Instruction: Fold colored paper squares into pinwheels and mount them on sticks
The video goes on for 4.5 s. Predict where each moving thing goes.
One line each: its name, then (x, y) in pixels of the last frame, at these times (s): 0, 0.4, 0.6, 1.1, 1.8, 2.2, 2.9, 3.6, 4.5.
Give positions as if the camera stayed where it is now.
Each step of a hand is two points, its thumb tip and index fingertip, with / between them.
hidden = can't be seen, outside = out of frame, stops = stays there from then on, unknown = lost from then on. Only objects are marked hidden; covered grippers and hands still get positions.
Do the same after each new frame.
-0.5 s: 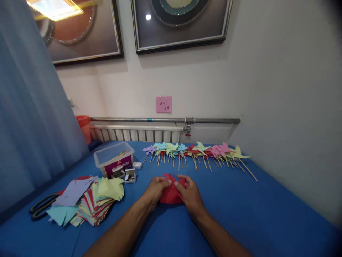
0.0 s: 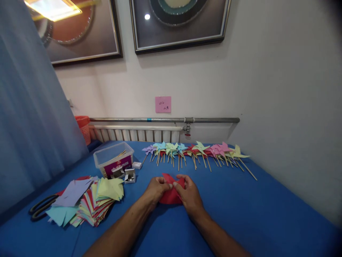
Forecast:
red paper pinwheel: (172, 190) (172, 189) (172, 189) (167, 183) (169, 187) (171, 187) (173, 187) (170, 189) (165, 178)
left hand: (175, 185)/(167, 186) (175, 185)/(169, 186) (174, 185)/(169, 186) (167, 179)/(163, 179) (171, 181)/(167, 182) (173, 183)/(169, 183) (173, 182)/(168, 184) (175, 184)/(171, 184) (167, 177)/(163, 178)
right hand: (173, 181)/(176, 176) (173, 183)/(175, 177) (172, 182)/(175, 177) (173, 181)/(171, 176) (171, 181)/(172, 180) (172, 180)/(174, 178) (176, 179)/(177, 177) (172, 180)/(174, 178) (169, 186)/(166, 187)

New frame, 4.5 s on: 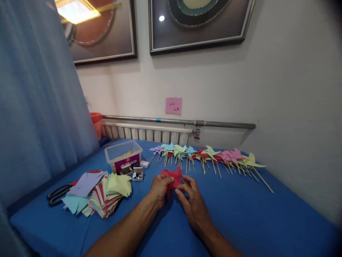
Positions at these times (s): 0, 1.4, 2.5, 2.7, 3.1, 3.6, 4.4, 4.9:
red paper pinwheel: (173, 180) (176, 182) (183, 184) stops
left hand: (175, 179)/(171, 179) (179, 182)/(176, 181) (184, 187)/(178, 188) (183, 187)/(178, 188) (181, 186)/(177, 187) (163, 174)/(162, 177) (138, 176)/(140, 178) (141, 168)/(141, 170)
right hand: (177, 188)/(174, 189) (180, 184)/(182, 189) (181, 183)/(180, 183) (181, 183)/(180, 183) (180, 184)/(179, 183) (183, 182)/(182, 183) (184, 182)/(183, 186) (184, 183)/(183, 186)

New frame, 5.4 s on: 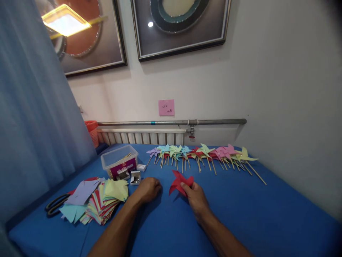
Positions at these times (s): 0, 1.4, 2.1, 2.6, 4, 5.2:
red paper pinwheel: (181, 183) (179, 184) (177, 186) (177, 185) (177, 187) (174, 189)
small metal thumbtack: hidden (168, 181) hidden hidden (173, 188) hidden
left hand: (158, 187)/(160, 190) (167, 179)/(166, 181) (173, 186)/(173, 189) (173, 185)/(172, 190) (172, 187)/(172, 188) (177, 190)/(174, 189)

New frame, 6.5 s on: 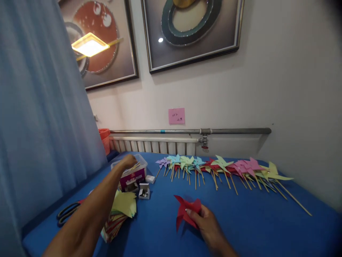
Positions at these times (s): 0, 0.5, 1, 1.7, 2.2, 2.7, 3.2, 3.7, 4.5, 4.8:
red paper pinwheel: (186, 211) (186, 210) (188, 208) (191, 206) stops
thin wooden stick: hidden hidden (135, 150) (163, 175) (179, 197) (183, 209) hidden hidden hidden hidden
small metal thumbtack: (186, 210) (186, 210) (187, 207) (191, 206) (193, 202) hidden hidden hidden hidden hidden
right hand: (184, 207)/(186, 207) (184, 207)/(185, 207) (186, 205)/(186, 206) (189, 203)/(191, 204) (190, 201)/(194, 202) (189, 202)/(191, 201) stops

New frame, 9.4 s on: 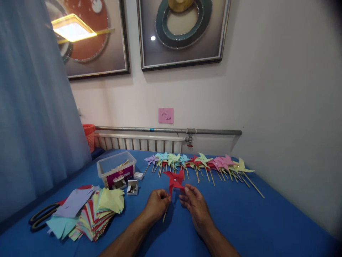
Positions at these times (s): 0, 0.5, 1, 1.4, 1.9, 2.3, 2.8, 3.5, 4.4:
red paper pinwheel: (175, 180) (168, 174) (167, 173) (166, 172) (169, 170) (167, 171) (161, 170) (163, 169) (193, 157)
thin wooden stick: (168, 204) (167, 199) (168, 195) (168, 195) (170, 195) (170, 194) (167, 193) (169, 193) (196, 173)
small metal thumbtack: (175, 180) hidden hidden hidden (169, 170) (167, 171) (161, 170) (163, 169) hidden
left hand: (173, 198)/(168, 200) (170, 192)/(166, 195) (173, 193)/(167, 195) (173, 191)/(167, 194) (174, 193)/(169, 196) (173, 190)/(168, 195) (171, 188)/(166, 194) (174, 192)/(169, 197) (176, 201)/(174, 203)
right hand: (184, 187)/(185, 186) (172, 199)/(173, 205) (169, 209)/(170, 214) (170, 208)/(168, 215) (170, 205)/(171, 211) (170, 205)/(171, 212) (171, 207)/(172, 212) (173, 206)/(172, 209) (197, 175)/(197, 180)

